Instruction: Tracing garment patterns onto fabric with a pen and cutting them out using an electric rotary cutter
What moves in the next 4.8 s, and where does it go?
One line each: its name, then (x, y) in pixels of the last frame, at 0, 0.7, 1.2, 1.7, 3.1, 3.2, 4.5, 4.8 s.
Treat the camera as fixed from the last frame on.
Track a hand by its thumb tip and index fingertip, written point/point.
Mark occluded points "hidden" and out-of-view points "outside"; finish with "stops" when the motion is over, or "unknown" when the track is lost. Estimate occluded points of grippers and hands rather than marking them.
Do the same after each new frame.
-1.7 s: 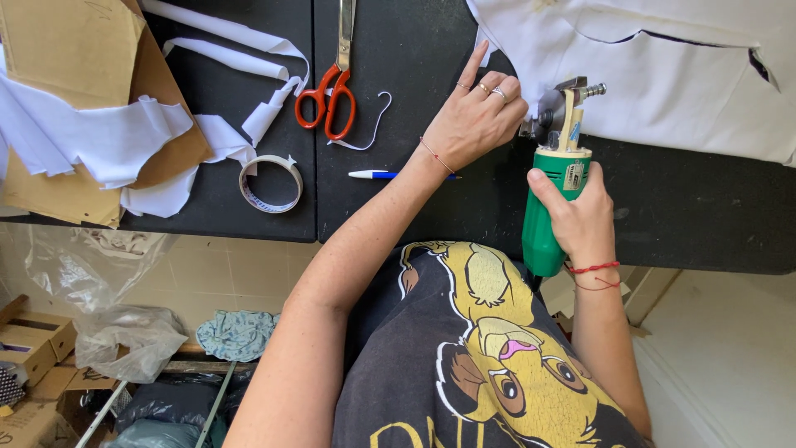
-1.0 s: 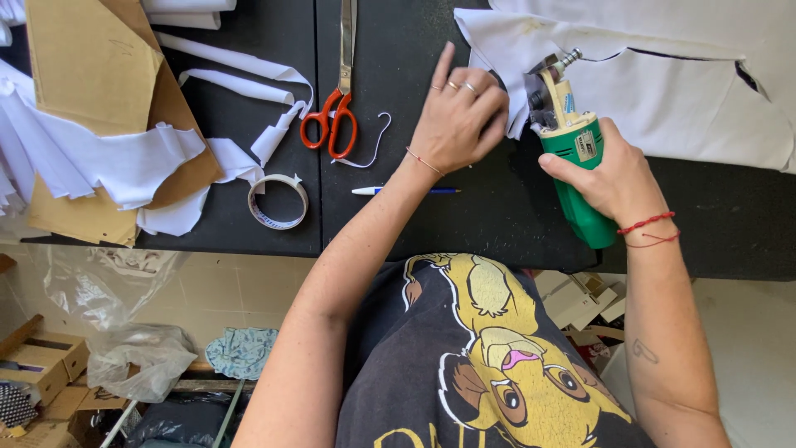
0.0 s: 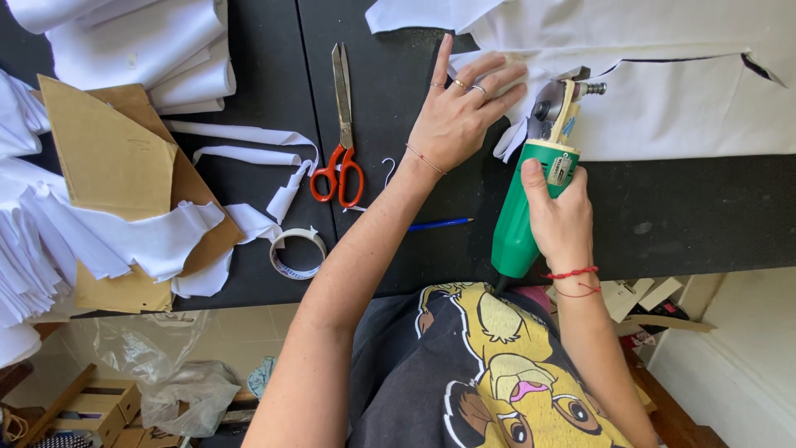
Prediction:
green electric rotary cutter: (542, 177) (613, 256) (771, 267) outside outside outside outside outside
long shaped white fabric panel: (665, 112) (665, 112) (691, 119) (687, 161) outside (136, 0) (136, 0) hidden
narrow white fabric strip: hidden hidden hidden hidden hidden hidden (697, 98) (560, 212)
left hand: (500, 94)/(524, 85) (498, 89)/(515, 90) (566, 175)/(523, 140) (597, 209)/(582, 170) outside outside (639, 94)/(620, 98) (542, 225)/(534, 212)
right hand: (531, 163)/(551, 175) (592, 267)/(625, 238) (730, 270)/outside (772, 246)/outside (610, 313)/(615, 301) (643, 315)/(660, 301) (782, 216)/(783, 181) (769, 215)/(794, 173)

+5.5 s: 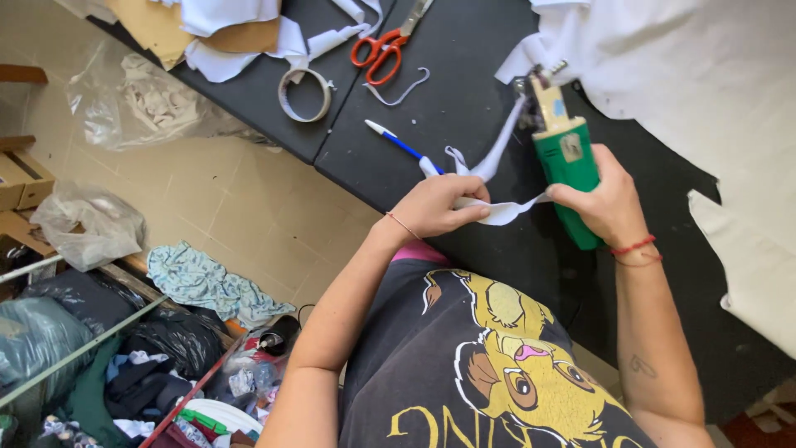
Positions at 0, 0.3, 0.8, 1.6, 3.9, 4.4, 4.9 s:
green electric rotary cutter: (563, 156) (567, 172) (567, 223) (603, 313) stops
large white fabric sheet: (715, 93) (715, 93) (715, 93) (715, 93) (716, 126) (693, 159) (682, 120)
narrow white fabric strip: (498, 212) (432, 198) (95, 87) hidden hidden hidden hidden
left hand: (489, 212)/(486, 205) (432, 194)/(436, 195) (79, 68)/(73, 79) (540, 64)/(539, 69) (457, 33)/(479, 21) (496, 92)/(495, 95) (606, 61)/(596, 33)
right hand: (548, 188)/(573, 155) (553, 207)/(575, 184) (543, 244)/(575, 239) (572, 322)/(622, 330) unknown

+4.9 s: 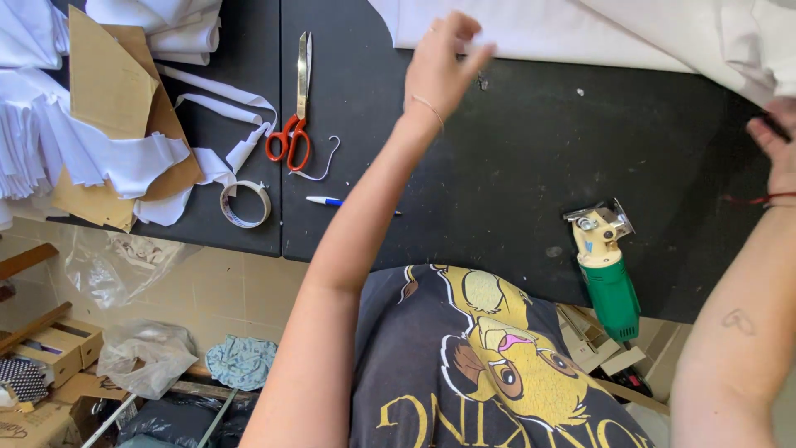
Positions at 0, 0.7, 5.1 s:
large white fabric sheet: (568, 88) (503, 47) hidden
left hand: (489, 45)/(468, 24) (385, 163)/(390, 164) unknown

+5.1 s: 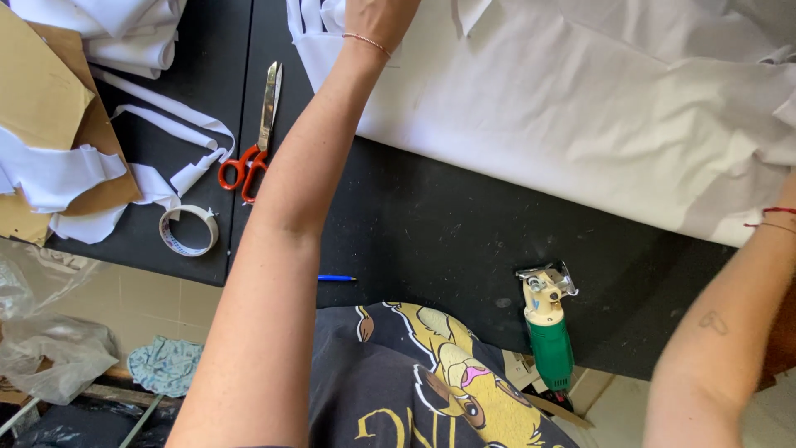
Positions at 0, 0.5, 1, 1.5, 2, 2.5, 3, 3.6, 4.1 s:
blue and white pen: (328, 277) (328, 277) (328, 277) (306, 265) (394, 251) hidden hidden (706, 241) (629, 181)
large tan paper pattern: (37, 106) (37, 106) (37, 106) (37, 106) outside (472, 135) (539, 171) (661, 183) (657, 102)
pointed white fabric offcut: (56, 174) (56, 174) (56, 174) (56, 174) outside (363, 136) (407, 193) (339, 159) (180, 148)

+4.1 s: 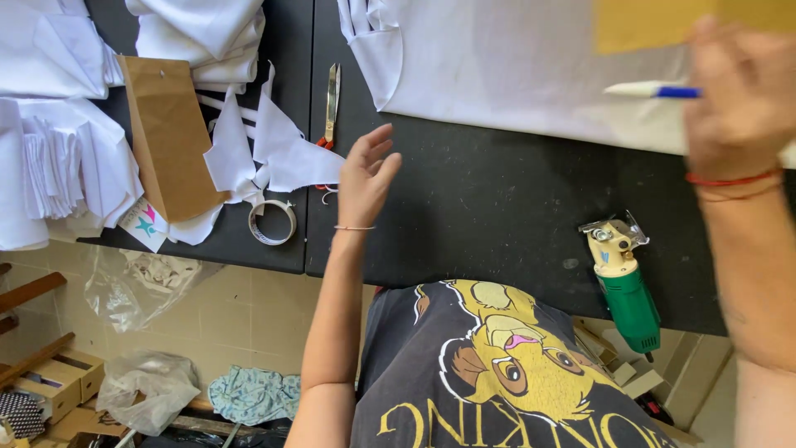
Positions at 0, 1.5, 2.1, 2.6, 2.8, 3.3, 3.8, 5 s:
green electric rotary cutter: (624, 281) (624, 281) (624, 281) (624, 281) (624, 281) (599, 307) stops
large white fabric sheet: (547, 68) (669, 118) (621, 154) (649, 146) (649, 146) (649, 146) (618, 143) (650, 109)
blue and white pen: (665, 91) outside (783, 278) outside (651, 265) (664, 290) outside hidden
large tan paper pattern: (678, 22) (586, 63) (586, 63) (589, 141) (590, 138) (621, 168) (617, 173) (617, 173)
left hand: (396, 156)/(391, 129) (406, 88)/(395, 103) (385, 204)/(374, 218) (470, 114)/(476, 113) (473, 172)/(458, 161) (483, 206)/(480, 171) (441, 128)/(446, 102) (446, 133)/(437, 128)
right hand: (715, 39)/(704, 17) outside (752, 255)/(769, 267) outside (623, 304)/(649, 262) (643, 301)/(646, 279) (736, 156)/outside unknown

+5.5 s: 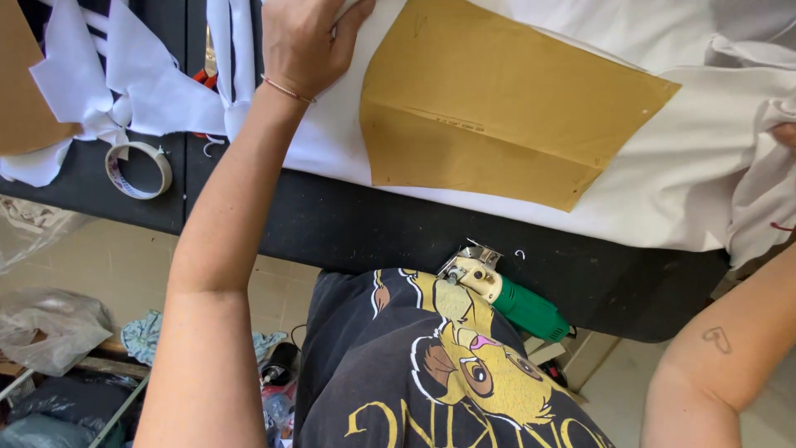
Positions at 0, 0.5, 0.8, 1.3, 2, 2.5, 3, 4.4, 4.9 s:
large white fabric sheet: (585, 106) (516, 135) stops
blue and white pen: hidden hidden (659, 158) (640, 158) (641, 157) (632, 160) (624, 159) stops
large tan paper pattern: (504, 112) (504, 112) (513, 111) (513, 104) (506, 107) (506, 107) (509, 109) (511, 125) (511, 129)
right hand: (758, 128)/(776, 102) (685, 140)/(680, 147) (603, 161)/(622, 156) (596, 156)/(619, 154) (588, 153)/(607, 148) (585, 157)/(606, 153) (584, 160)/(608, 150) (585, 163)/(609, 153) (590, 164)/(612, 154)

